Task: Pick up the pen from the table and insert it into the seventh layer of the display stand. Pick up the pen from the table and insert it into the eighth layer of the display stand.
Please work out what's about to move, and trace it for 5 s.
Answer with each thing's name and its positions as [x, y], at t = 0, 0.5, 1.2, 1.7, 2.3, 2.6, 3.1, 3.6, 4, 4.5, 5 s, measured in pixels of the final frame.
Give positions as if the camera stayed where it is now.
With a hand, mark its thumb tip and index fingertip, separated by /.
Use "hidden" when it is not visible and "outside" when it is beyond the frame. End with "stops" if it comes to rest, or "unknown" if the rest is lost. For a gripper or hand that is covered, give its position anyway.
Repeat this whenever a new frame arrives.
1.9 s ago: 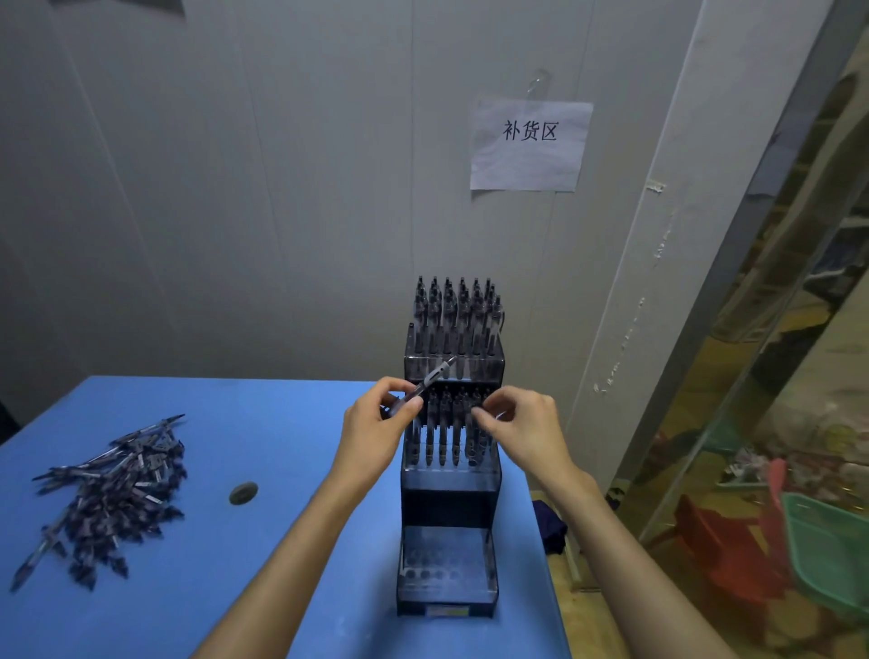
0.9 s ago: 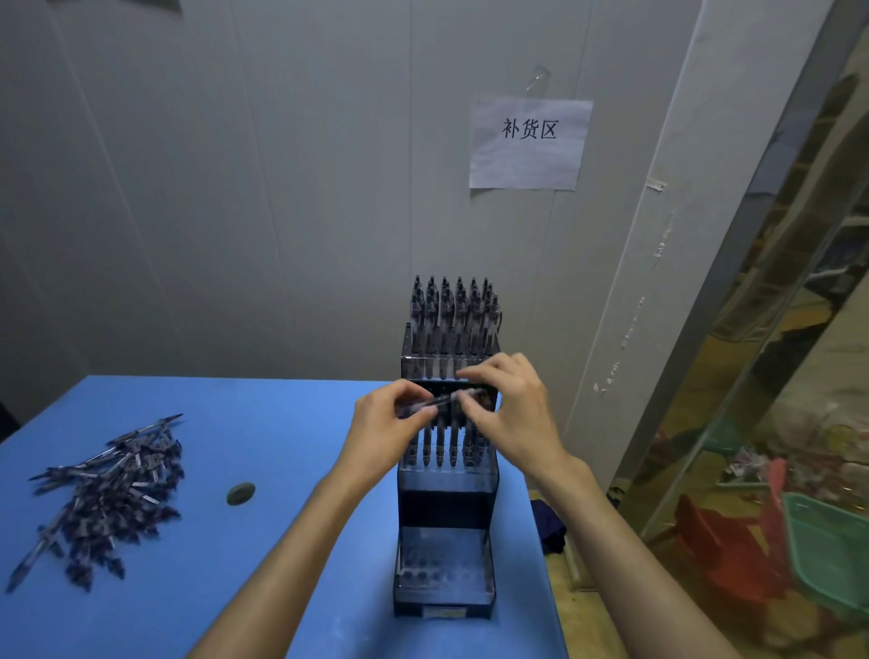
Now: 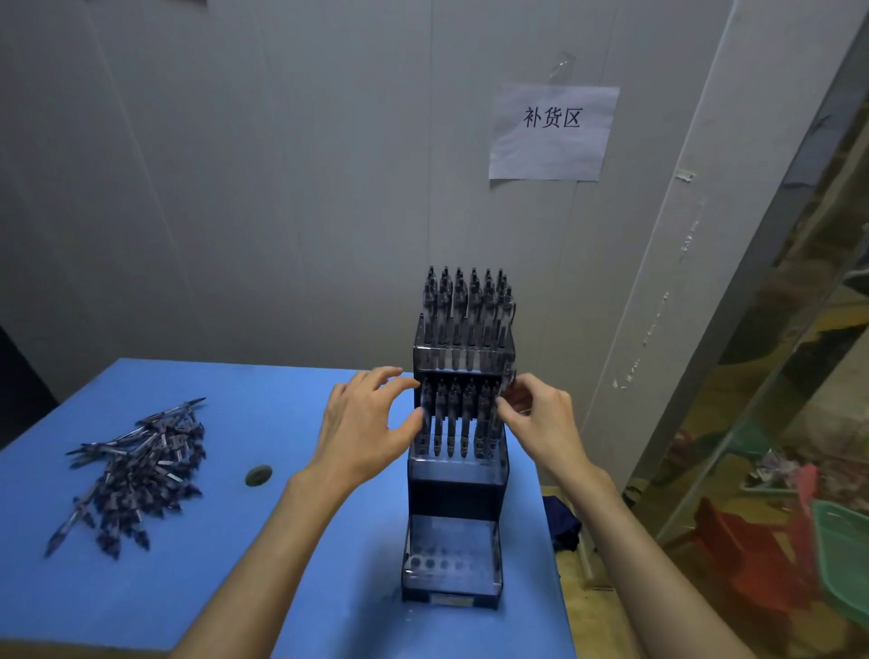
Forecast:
bunch of black gel pens: hidden hidden hidden hidden hidden hidden [60, 524] [59, 518] [56, 534] [55, 485] [86, 439]
left hand: [417, 408]/[414, 385] [413, 422]/[410, 398] [369, 470]/[367, 439] [131, 551]/[137, 499] outside outside/[6, 527] [52, 514]/[82, 493] [61, 500]/[69, 495] [53, 512]/[71, 508] [28, 498]/[42, 493] [96, 455]/[99, 440]
right hand: [500, 400]/[503, 400] [495, 415]/[498, 414] [462, 441]/[466, 443] [251, 503]/[263, 485] [77, 530]/[96, 513] [94, 493]/[104, 482] [143, 483]/[147, 474] [132, 496]/[134, 488] [126, 497]/[125, 490] [136, 491]/[136, 484] [151, 480]/[149, 474]

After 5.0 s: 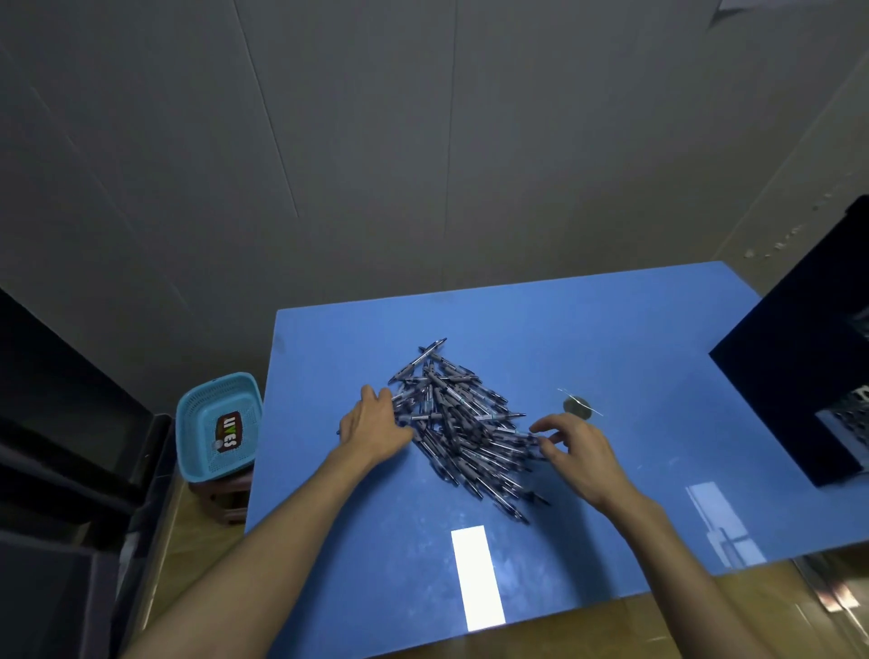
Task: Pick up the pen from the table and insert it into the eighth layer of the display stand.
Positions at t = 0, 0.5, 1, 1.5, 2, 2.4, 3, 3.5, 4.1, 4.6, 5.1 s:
bunch of black gel pens: [380, 412] [384, 417] [362, 430] [369, 401] [379, 401] [383, 403] [383, 413] [353, 438] [320, 436] [310, 425] [349, 386]
left hand: [409, 426]/[389, 409] [390, 422]/[390, 407] [341, 455]/[352, 444] [369, 412]/[368, 412] [387, 405]/[371, 415] [390, 416]/[375, 418] [391, 430]/[373, 433] [364, 454]/[353, 471] [339, 437]/[326, 443] [325, 421]/[316, 433] [373, 393]/[359, 404]
right hand: [542, 439]/[532, 434] [557, 439]/[545, 433] [539, 426]/[527, 424] [535, 417]/[523, 416] [548, 421]/[534, 417] [546, 422]/[531, 418] [545, 442]/[532, 437] [504, 436]/[489, 431] [474, 445]/[461, 440] [487, 452]/[473, 448] [515, 436]/[499, 430]

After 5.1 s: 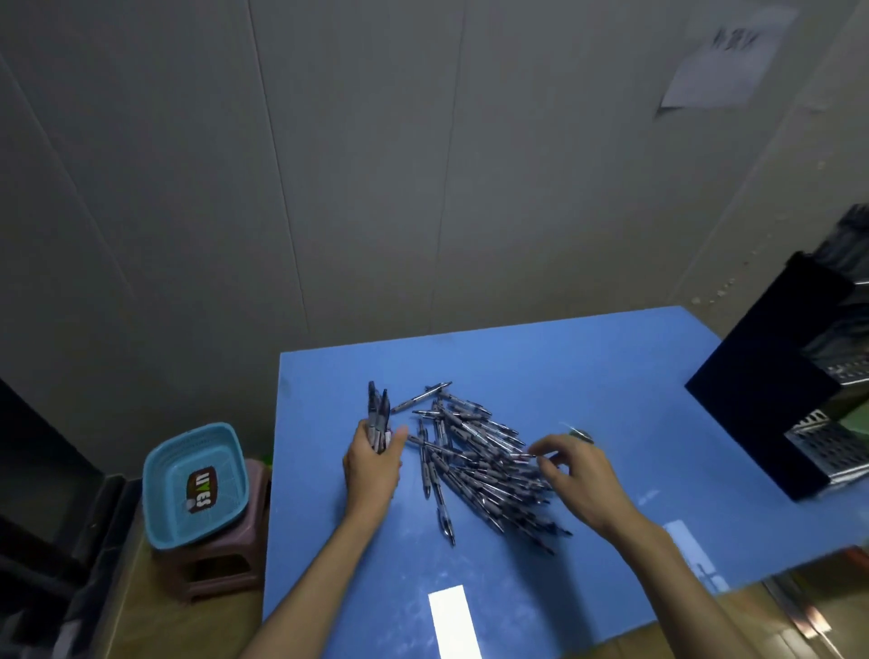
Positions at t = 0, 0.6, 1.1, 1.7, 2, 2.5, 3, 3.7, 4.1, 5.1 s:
bunch of black gel pens: [377, 423] [638, 407] [861, 432] [851, 365] [826, 340] [838, 335] [819, 341] [822, 338] [821, 339] outside
black gel pen: hidden hidden hidden hidden hidden outside outside [858, 350] [855, 349] hidden
left hand: [401, 429]/[389, 440] [663, 430]/[648, 432] outside outside/[868, 390] [849, 350]/[844, 356] outside/[851, 349] [829, 348]/[832, 356] [838, 341]/[827, 346] [837, 342]/[825, 346] outside
right hand: [543, 464]/[528, 459] [754, 474]/[736, 465] outside outside outside outside outside [858, 348]/[857, 342] [850, 345]/[860, 345] outside

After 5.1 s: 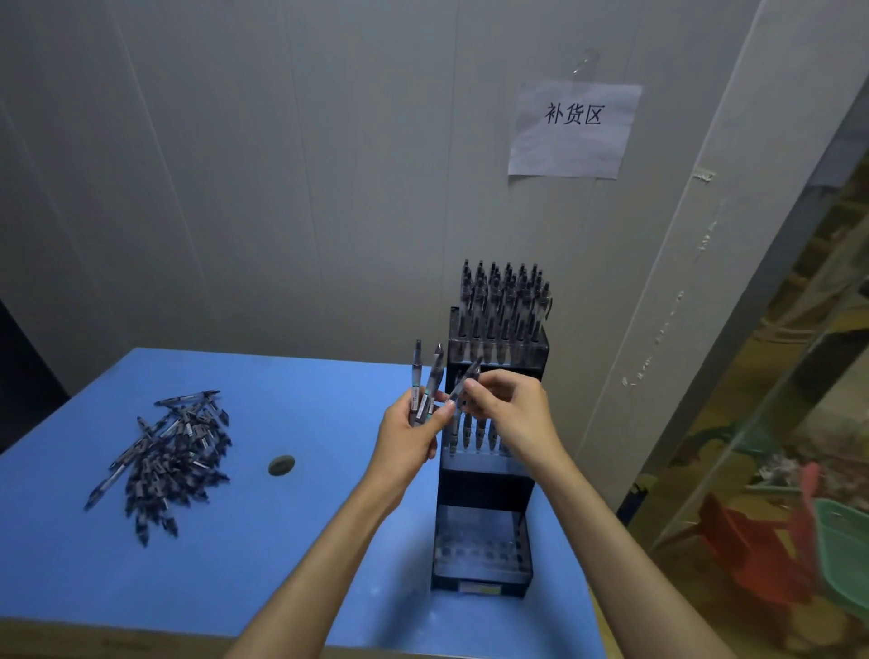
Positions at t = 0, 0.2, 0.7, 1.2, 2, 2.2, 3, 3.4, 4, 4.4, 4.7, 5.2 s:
bunch of black gel pens: [425, 389] [413, 386] [393, 380] [397, 377] [409, 379] [422, 379] [402, 372] [400, 377] [421, 378] [447, 387] hidden hidden
black gel pen: [459, 387] [464, 389] [478, 403] [471, 410] hidden hidden hidden hidden hidden hidden hidden hidden
black gel pen: hidden hidden hidden hidden [456, 379] [455, 394] [489, 409] [482, 422] hidden hidden hidden hidden
black gel pen: hidden hidden hidden hidden hidden hidden hidden hidden hidden [475, 376] [490, 380] [502, 409]
left hand: [448, 400]/[445, 403] [430, 391]/[431, 404] [403, 389]/[415, 393] [407, 388]/[417, 395] [445, 400]/[438, 394] [459, 403]/[451, 393] [409, 380]/[427, 388] [409, 384]/[414, 398] [422, 385]/[438, 391] [457, 388]/[462, 411] [431, 384]/[441, 402] [418, 383]/[420, 401]
right hand: [469, 382]/[465, 389] [489, 371]/[482, 376] [489, 375]/[485, 377] [482, 391]/[477, 394] [487, 385]/[487, 376] [475, 392]/[474, 367] [494, 397]/[500, 389] [483, 419]/[488, 415] [486, 404]/[496, 406] [488, 370]/[484, 367] [517, 358]/[515, 354] [513, 384]/[514, 374]

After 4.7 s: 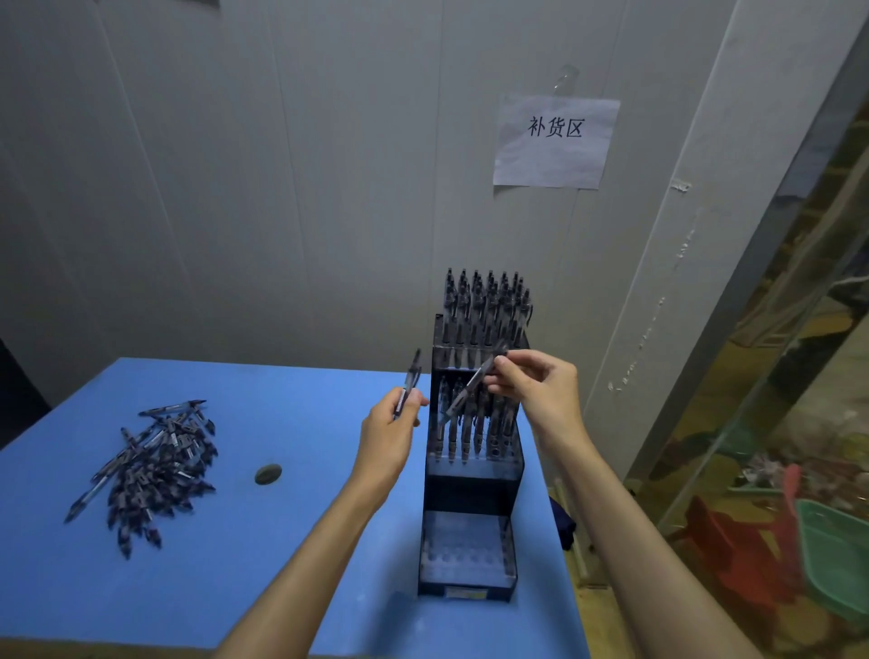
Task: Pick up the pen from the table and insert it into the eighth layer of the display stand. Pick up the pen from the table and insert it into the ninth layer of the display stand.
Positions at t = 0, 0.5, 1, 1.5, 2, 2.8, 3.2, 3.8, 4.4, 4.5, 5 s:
black gel pen: [472, 385] [485, 414] [484, 416] [483, 423] [484, 429] hidden hidden hidden hidden hidden hidden
black gel pen: [406, 389] [397, 384] [413, 383] [419, 383] [441, 386] [496, 399] [501, 419] [499, 431] hidden hidden hidden
left hand: [415, 389]/[426, 407] [403, 388]/[404, 406] [412, 388]/[418, 399] [417, 386]/[424, 397] [440, 391]/[446, 402] [452, 404]/[448, 388] [438, 407]/[433, 386] [446, 418]/[439, 400] [388, 440]/[381, 413] [358, 449]/[351, 417] [113, 530]/[124, 481]
right hand: [498, 363]/[497, 359] [496, 389]/[497, 379] [498, 391]/[498, 382] [493, 403]/[492, 398] [492, 417]/[495, 418] [513, 376]/[511, 373] [512, 391]/[510, 385] [504, 414]/[502, 408] [433, 432]/[430, 419] [400, 439]/[397, 422] [189, 489]/[199, 462]

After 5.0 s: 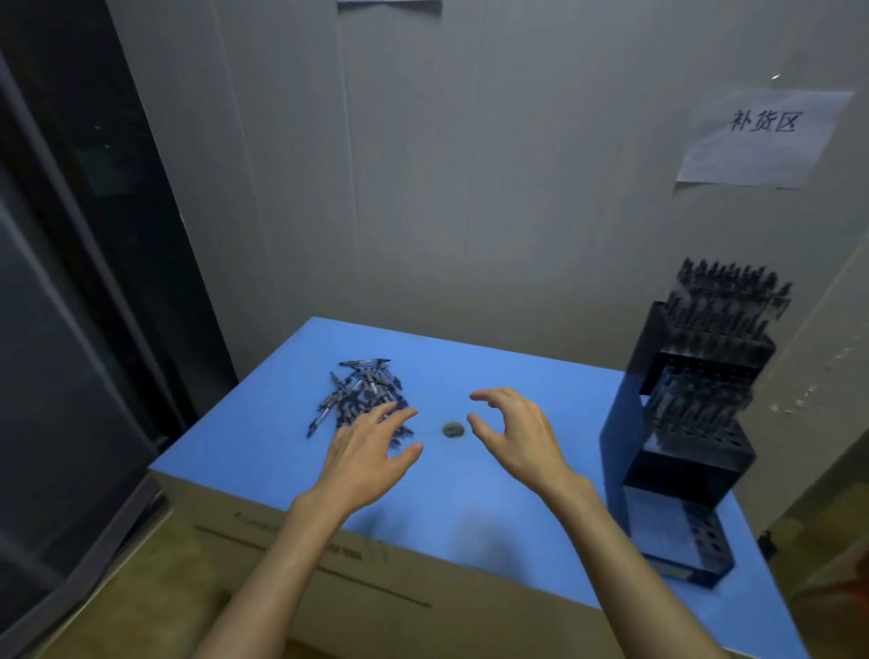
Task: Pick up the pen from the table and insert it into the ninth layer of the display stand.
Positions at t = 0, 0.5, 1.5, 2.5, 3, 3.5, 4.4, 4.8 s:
bunch of black gel pens: hidden hidden [323, 402] [316, 380] [321, 379] [327, 384] [322, 395] [297, 356]
left hand: [419, 438]/[413, 404] [312, 447]/[314, 423] [330, 404]/[320, 396] [303, 390]/[304, 391] [317, 381]/[310, 386] [330, 387]/[319, 392] [317, 406]/[310, 407] [303, 361]/[294, 365]
right hand: [471, 418]/[472, 399] [390, 426]/[393, 414] [378, 401]/[380, 395] [381, 387]/[383, 383] [390, 388]/[387, 385] [391, 392]/[389, 391] [388, 401]/[383, 399] [372, 384]/[369, 381]

